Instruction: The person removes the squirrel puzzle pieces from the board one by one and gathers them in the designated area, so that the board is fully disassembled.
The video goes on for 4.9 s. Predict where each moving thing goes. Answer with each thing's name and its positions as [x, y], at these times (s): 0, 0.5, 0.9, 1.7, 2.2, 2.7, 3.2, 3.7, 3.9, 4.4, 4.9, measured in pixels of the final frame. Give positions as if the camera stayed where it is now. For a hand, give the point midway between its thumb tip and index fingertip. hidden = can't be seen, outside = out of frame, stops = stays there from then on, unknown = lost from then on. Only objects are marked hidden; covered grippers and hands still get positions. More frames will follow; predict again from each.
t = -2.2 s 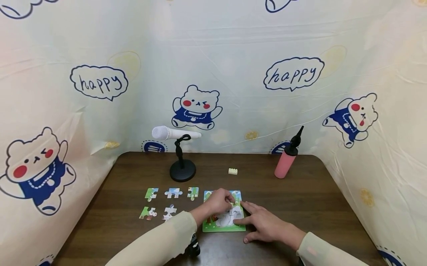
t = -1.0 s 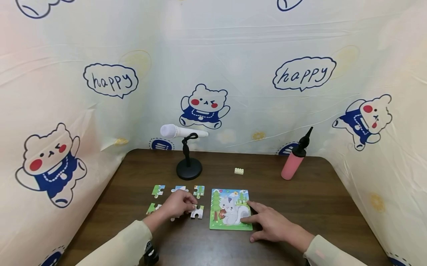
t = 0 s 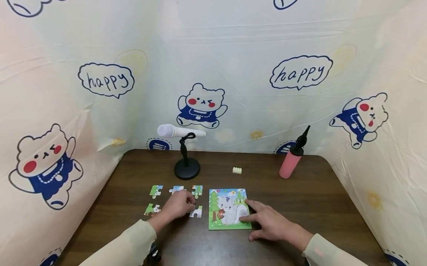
green and brown puzzle corner piece: [216, 220] [216, 220] [216, 220] [215, 220] [216, 220] [215, 219] [209, 217] [165, 223] [154, 228] [143, 231] [143, 232]
left hand: [187, 207] [203, 204] [213, 206] [213, 212] [214, 214] [211, 214] [205, 207] [162, 213] [151, 218] [141, 223] [140, 224]
right hand: [237, 229] [227, 233] [223, 241] stops

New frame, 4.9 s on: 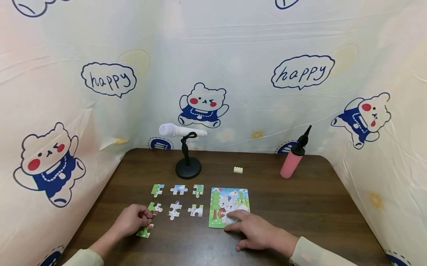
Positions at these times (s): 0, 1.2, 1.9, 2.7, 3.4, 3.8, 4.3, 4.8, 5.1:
mostly white puzzle edge piece: hidden [230, 219] [230, 219] [232, 220] [231, 220] [230, 217] [194, 215] [176, 234] [171, 235]
left hand: [141, 222] [217, 207] [223, 215] [224, 217] [224, 216] [224, 213] [188, 210] [169, 229] [163, 232]
right hand: [223, 240] [236, 232] [239, 232] [238, 234] [239, 234] [239, 234] [239, 234] [242, 231] [242, 231]

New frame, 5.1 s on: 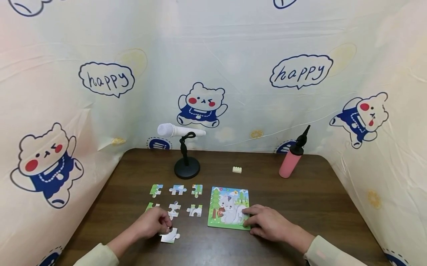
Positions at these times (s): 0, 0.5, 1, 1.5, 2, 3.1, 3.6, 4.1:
green and white puzzle corner piece: [241, 220] [241, 220] [241, 220] [241, 220] [243, 220] [241, 217] [212, 223] [196, 235]
left hand: [162, 232] [160, 231] [177, 220] [221, 216] [230, 218] [232, 212] [205, 218] [188, 231]
right hand: [241, 231] [240, 231] [238, 230] [239, 217] stops

